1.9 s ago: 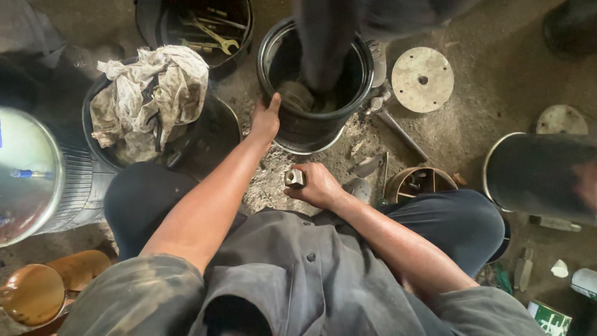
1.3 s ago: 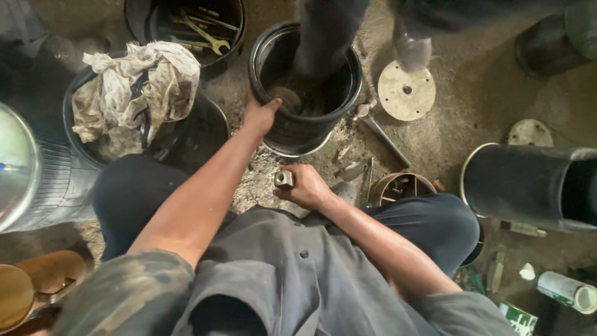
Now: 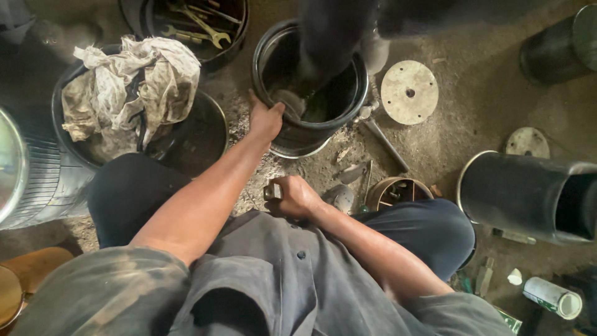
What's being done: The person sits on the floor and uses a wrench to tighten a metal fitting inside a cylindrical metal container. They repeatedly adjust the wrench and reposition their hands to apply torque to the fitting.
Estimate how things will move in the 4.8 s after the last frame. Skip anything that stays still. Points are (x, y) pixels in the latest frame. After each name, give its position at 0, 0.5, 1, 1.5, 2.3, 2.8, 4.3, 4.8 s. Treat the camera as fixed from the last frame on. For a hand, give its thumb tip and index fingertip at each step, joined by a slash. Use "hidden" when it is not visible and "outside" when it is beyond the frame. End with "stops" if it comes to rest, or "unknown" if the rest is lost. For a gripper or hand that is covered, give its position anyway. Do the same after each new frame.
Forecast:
black cylindrical metal container: (308, 86) (306, 91) (307, 90) (304, 90) (310, 85) (307, 99) (310, 110) (283, 109)
square-headed metal fitting: (272, 191) (272, 192) (271, 195) (268, 198) (273, 198) (325, 166) (382, 120) (429, 155)
left hand: (282, 101)/(248, 85) (282, 102)/(245, 88) (283, 105)/(246, 89) (279, 101)/(248, 87) (266, 94)/(252, 92) (274, 95)/(243, 74) (274, 124)/(255, 101) (250, 119)/(242, 93)
right hand: (266, 205)/(269, 195) (266, 204)/(269, 196) (269, 203)/(270, 195) (268, 208)/(272, 200) (272, 209)/(275, 199) (312, 169)/(319, 160) (354, 109)/(366, 112) (426, 118)/(441, 112)

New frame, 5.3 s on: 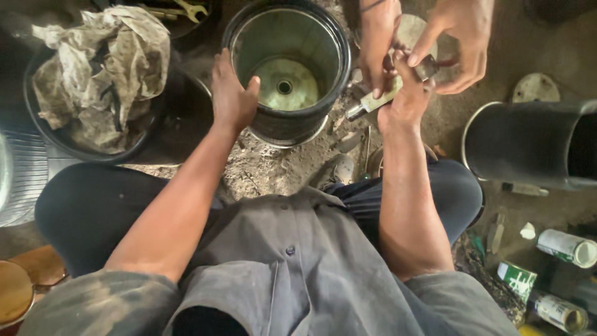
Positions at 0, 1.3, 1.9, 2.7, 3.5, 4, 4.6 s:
black cylindrical metal container: (286, 71) (293, 63) stops
square-headed metal fitting: (387, 91) (282, 61) stops
left hand: (256, 79)/(221, 47) (249, 82)/(230, 70) (248, 79)/(230, 65) (247, 76)/(229, 70) (249, 78)/(232, 69) stops
right hand: (401, 55)/(408, 49) (348, 69)/(354, 62) (349, 75)/(364, 57) (344, 80)/(364, 60) stops

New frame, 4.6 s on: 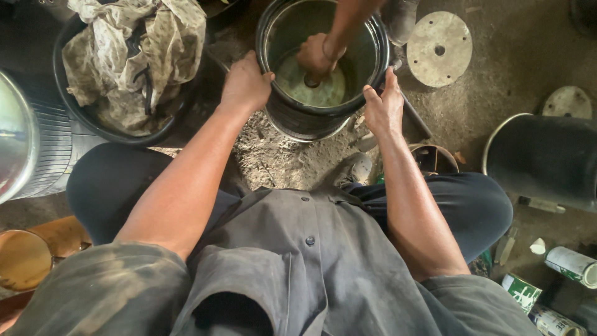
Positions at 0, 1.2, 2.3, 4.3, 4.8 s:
black cylindrical metal container: (320, 65) (318, 65) (319, 67) (333, 87) (326, 113)
left hand: (272, 73)/(257, 64) (270, 75)/(257, 67) (272, 75)/(264, 68) outside unknown
right hand: (368, 86)/(394, 67) (367, 88)/(393, 68) (366, 89)/(392, 66) (380, 102)/(394, 92) (378, 116)/(389, 101)

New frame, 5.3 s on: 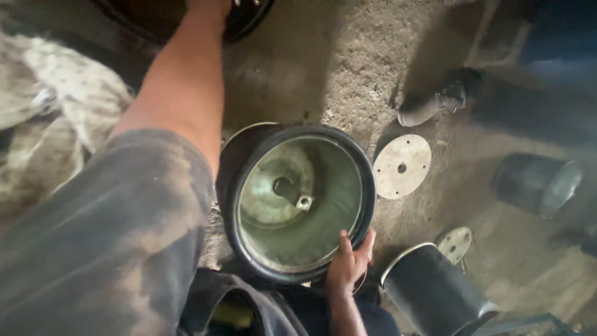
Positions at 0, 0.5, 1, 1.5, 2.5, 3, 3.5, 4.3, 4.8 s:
black cylindrical metal container: (297, 201) (282, 193) (320, 189) (294, 182) (283, 186) (284, 174) (275, 180) (292, 168) (290, 168)
square-headed metal fitting: (297, 197) (297, 197) (297, 197) (297, 197) (297, 197) (286, 201) (284, 179) (292, 192) (282, 189)
large open-ended wrench: (259, 16) (264, 33) (423, 242) (385, 236) (340, 230) (318, 212) (306, 202) (261, 225) (301, 249)
left hand: outside (279, 103)/(283, 103) (297, 258)/(319, 234) (279, 228)/(280, 216) (266, 197)/(257, 174) (248, 159)/(222, 112) (238, 163)/(223, 121) (251, 135)/(243, 113) (250, 130)/(241, 101)
right hand: (342, 234)/(358, 225) (333, 215)/(374, 211) (407, 214)/(391, 219) (366, 212)/(356, 210) (340, 232)/(344, 215) (322, 211)/(328, 195) (311, 222)/(317, 202) (248, 216)/(238, 223) (306, 277)/(309, 244)

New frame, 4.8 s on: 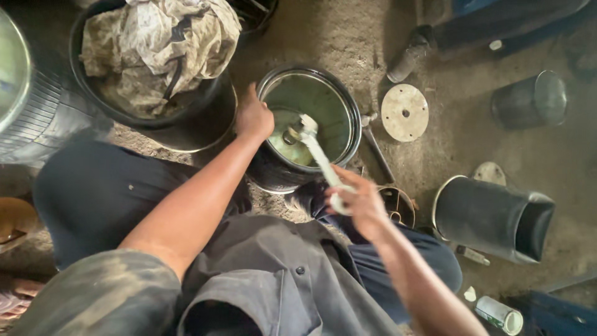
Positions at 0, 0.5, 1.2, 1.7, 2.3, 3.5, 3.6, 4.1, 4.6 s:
black cylindrical metal container: (304, 126) (300, 130) (297, 145) (294, 124) (297, 124) (296, 125) (298, 126) (289, 140) (294, 144)
large open-ended wrench: (323, 162) (340, 145) (277, 157) (340, 165) (334, 140) (335, 149) (336, 144) (329, 153) (326, 163)
left hand: (263, 103)/(251, 82) (256, 101)/(246, 90) (258, 107)/(252, 96) (251, 96)/(243, 82) (253, 94)/(245, 79) (253, 98)/(245, 84) (253, 101)/(243, 86) (251, 108)/(247, 96) (254, 110)/(248, 99)
right hand: (337, 192)/(333, 169) (359, 158)/(350, 148) (250, 156)/(247, 152) (342, 191)/(344, 163) (351, 153)/(343, 139) (351, 166)/(343, 155) (352, 164)/(346, 152) (346, 170)/(338, 159) (339, 180)/(325, 171)

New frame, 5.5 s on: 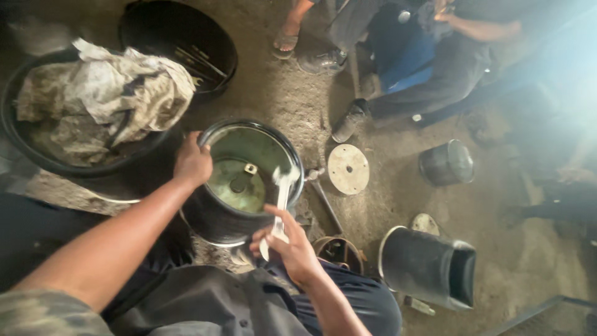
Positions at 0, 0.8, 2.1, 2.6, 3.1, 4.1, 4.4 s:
black cylindrical metal container: (243, 180) (240, 173) (244, 144) (267, 173) (243, 152) (238, 155) (237, 156)
square-headed metal fitting: (248, 173) (248, 173) (241, 143) (262, 171) (242, 154) stops
large open-ended wrench: (280, 209) (292, 204) (262, 172) (238, 209) (318, 180) (309, 181) (289, 186)
left hand: (202, 143)/(195, 130) (201, 140)/(194, 128) (197, 119)/(188, 103) (220, 140)/(210, 122) (202, 127)/(190, 115) (193, 137)/(177, 116) (197, 123)/(185, 114)
right hand: (256, 229)/(257, 198) (296, 235)/(295, 202) (270, 191)/(263, 183) (219, 228)/(226, 200) (325, 216)/(321, 185) (322, 196)/(314, 183) (303, 199)/(295, 187)

